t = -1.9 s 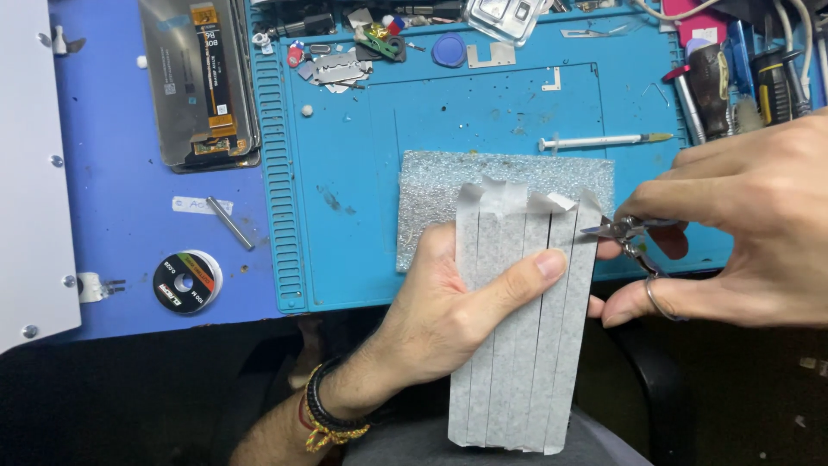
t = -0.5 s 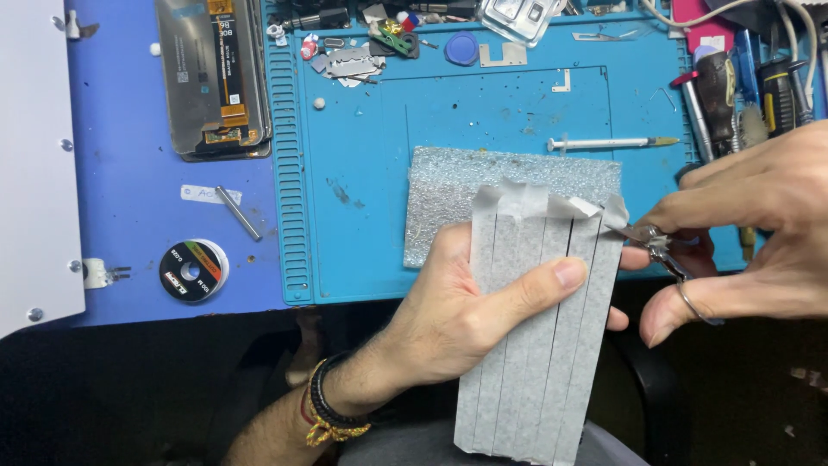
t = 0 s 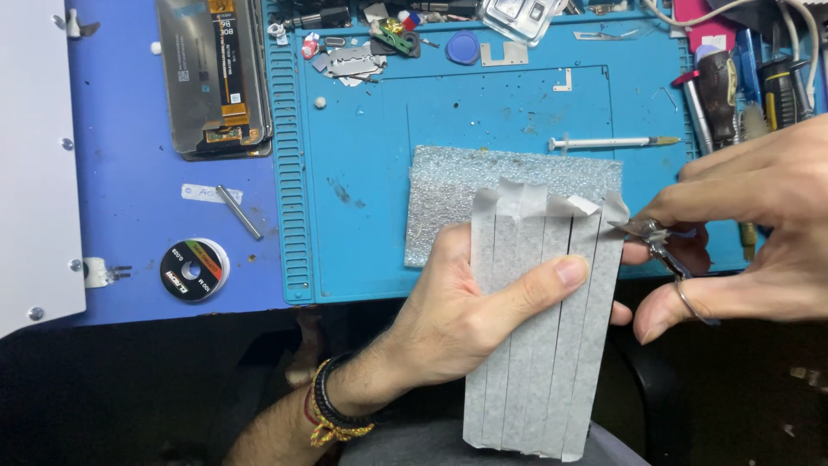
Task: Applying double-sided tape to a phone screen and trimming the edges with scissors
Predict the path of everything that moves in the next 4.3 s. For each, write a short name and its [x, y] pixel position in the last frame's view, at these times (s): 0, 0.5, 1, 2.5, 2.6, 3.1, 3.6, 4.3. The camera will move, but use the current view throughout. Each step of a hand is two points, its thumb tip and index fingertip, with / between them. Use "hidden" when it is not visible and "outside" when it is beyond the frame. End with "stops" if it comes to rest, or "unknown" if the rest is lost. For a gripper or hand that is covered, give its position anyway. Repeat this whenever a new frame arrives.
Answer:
small metal scissors: [652, 233] [657, 237] [681, 245] [674, 247] [671, 247] [670, 244] [669, 241] [681, 241]
ragged strip of white tape: [550, 202] [556, 206] [571, 207] [592, 221] stops
left hand: [582, 267]/[609, 232] [584, 270]/[611, 233] [586, 275]/[619, 235] [608, 288]/[638, 252] [610, 290]/[641, 253] [608, 286]/[640, 254] [602, 281]/[642, 250] [603, 284]/[640, 245]
right hand: [637, 337]/[643, 260] [652, 336]/[627, 257] [687, 331]/[641, 252] [680, 358]/[654, 252] [677, 356]/[656, 253] [674, 351]/[654, 251] [678, 344]/[648, 253] [690, 347]/[644, 245]

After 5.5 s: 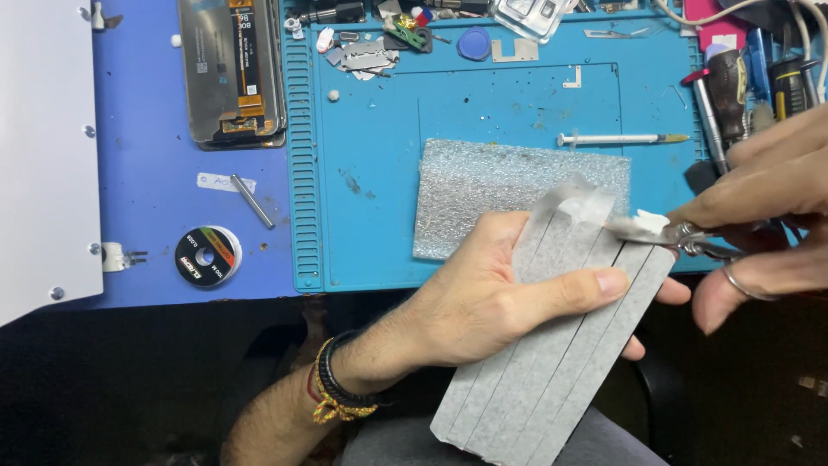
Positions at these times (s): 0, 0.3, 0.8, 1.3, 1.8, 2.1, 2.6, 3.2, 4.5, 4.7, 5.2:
phone screen covered in white tape: [552, 340] [552, 341] [553, 344] [553, 344] [547, 341] [554, 343] [557, 344] [559, 346] [568, 351] [566, 352] [567, 366]
small metal scissors: [682, 237] [689, 236] [661, 245] [667, 244] [680, 240] [661, 248] [652, 248] [663, 256] [663, 254] [666, 253] [659, 261]
ragged strip of white tape: [605, 211] [614, 210] [612, 218] [605, 213] [613, 220] [608, 223] [607, 226] [626, 239] [607, 222] [613, 220] [620, 236]
left hand: [623, 281]/[660, 258] [619, 276]/[659, 240] [629, 288]/[653, 271] [625, 287]/[656, 267] [618, 290]/[651, 264] [629, 299]/[651, 287] [632, 300]/[629, 300] [632, 305]/[650, 296] [646, 309]/[655, 308] [646, 316]/[652, 310] [650, 335]/[621, 339]
right hand: [702, 334]/[641, 235] [705, 342]/[651, 240] [667, 348]/[642, 243] [677, 335]/[634, 258] [695, 351]/[652, 265] [665, 358]/[640, 276] [658, 355]/[638, 277] [668, 358]/[649, 278] [675, 345]/[678, 283] [679, 353]/[672, 278] [662, 372]/[689, 290]

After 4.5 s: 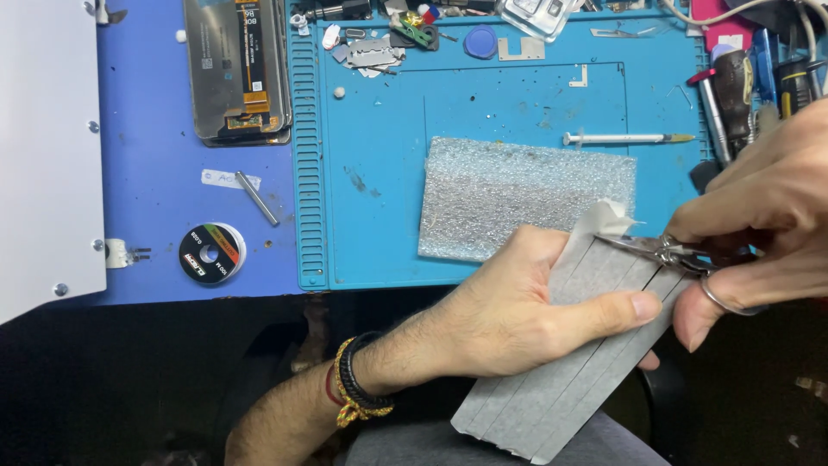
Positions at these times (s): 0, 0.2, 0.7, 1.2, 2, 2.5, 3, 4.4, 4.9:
phone screen covered in white tape: [573, 347] [572, 348] [572, 361] [569, 376] [581, 331] [620, 292] [615, 327] [475, 207] [475, 202]
small metal scissors: [666, 251] [670, 250] [663, 258] [665, 270] [727, 199] [745, 154] [716, 189] [656, 208] [663, 202]
ragged strip of white tape: [613, 217] [619, 216] [626, 232] [628, 245] [737, 127] [782, 80] [749, 116] [691, 133] [693, 127]
left hand: [653, 304]/[661, 304] [653, 311]/[658, 306] [657, 330]/[627, 335] [666, 348]/[627, 350] [629, 258]/[623, 283] [589, 237]/[577, 153] [583, 221]/[555, 235] [598, 185]/[616, 113] [601, 190]/[616, 116]
right hand: [678, 342]/[682, 280] [682, 350]/[676, 276] [666, 369]/[693, 287] [685, 383]/[664, 299] [665, 274]/[660, 230] [650, 212]/[649, 173] [630, 245]/[628, 203] [591, 292]/[634, 242] [590, 283]/[656, 248]

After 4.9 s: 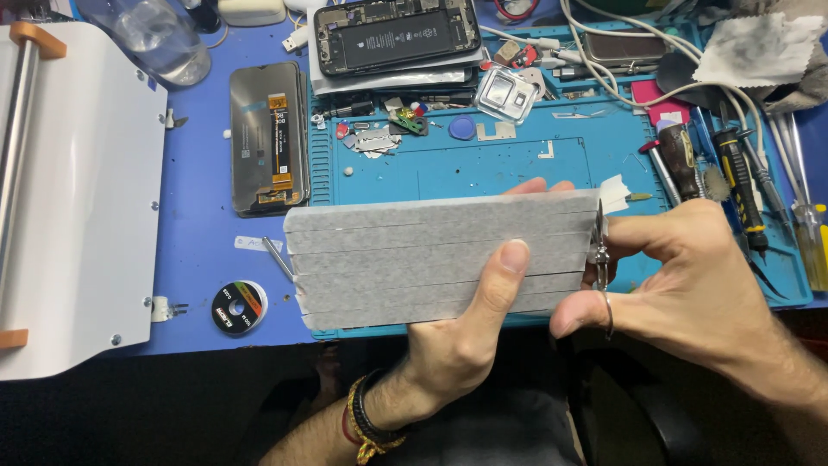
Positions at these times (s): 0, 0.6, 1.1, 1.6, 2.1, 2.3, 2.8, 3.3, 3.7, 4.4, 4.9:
phone screen covered in white tape: [437, 260] [434, 250] [437, 230] [424, 229] [434, 242] [407, 246] [479, 267] [546, 306] [566, 266] [525, 266] [525, 266]
small metal scissors: [600, 255] [603, 256] [596, 283] [708, 213] [690, 228] [669, 233] [670, 275] [702, 275] [732, 267] [695, 370] [619, 429]
ragged strip of white tape: [613, 195] [594, 191] [589, 225] [676, 214] hidden hidden hidden [680, 278] [708, 264] [586, 366] hidden
left hand: [520, 249]/[541, 193] [508, 245]/[538, 201] [483, 232]/[531, 190] [466, 232]/[505, 191] [483, 256]/[531, 212] [467, 255]/[509, 215] [547, 290]/[548, 271] [507, 408]/[521, 322] [531, 352]/[561, 280] [525, 431]/[528, 377] [518, 405]/[547, 382]
right hand: [547, 325]/[603, 293] [551, 312]/[598, 303] [564, 362]/[576, 323] [610, 251]/[596, 200] [588, 247]/[594, 241] [594, 243]/[596, 229] [605, 295]/[618, 289] [649, 299]/[655, 306] [663, 281]/[670, 274] [624, 389]/[628, 322] outside/[595, 405]

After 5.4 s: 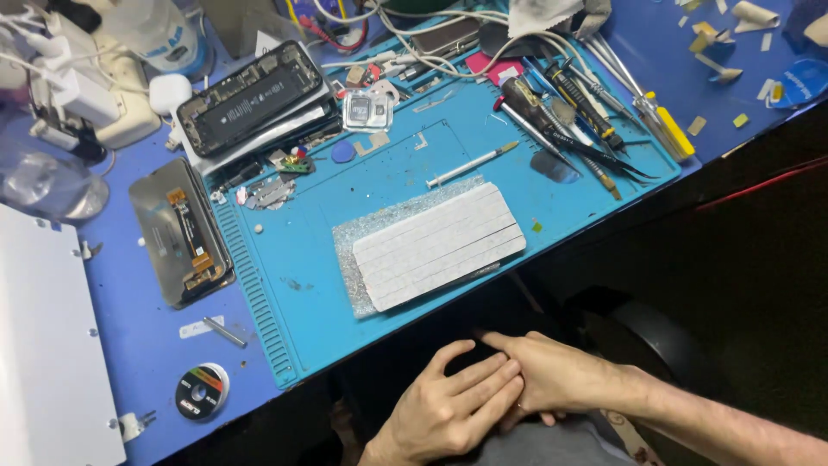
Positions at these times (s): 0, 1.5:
left hand: [509, 389]/[518, 379] [515, 351]/[512, 355]
right hand: [496, 422]/[475, 346] [527, 351]/[507, 335]

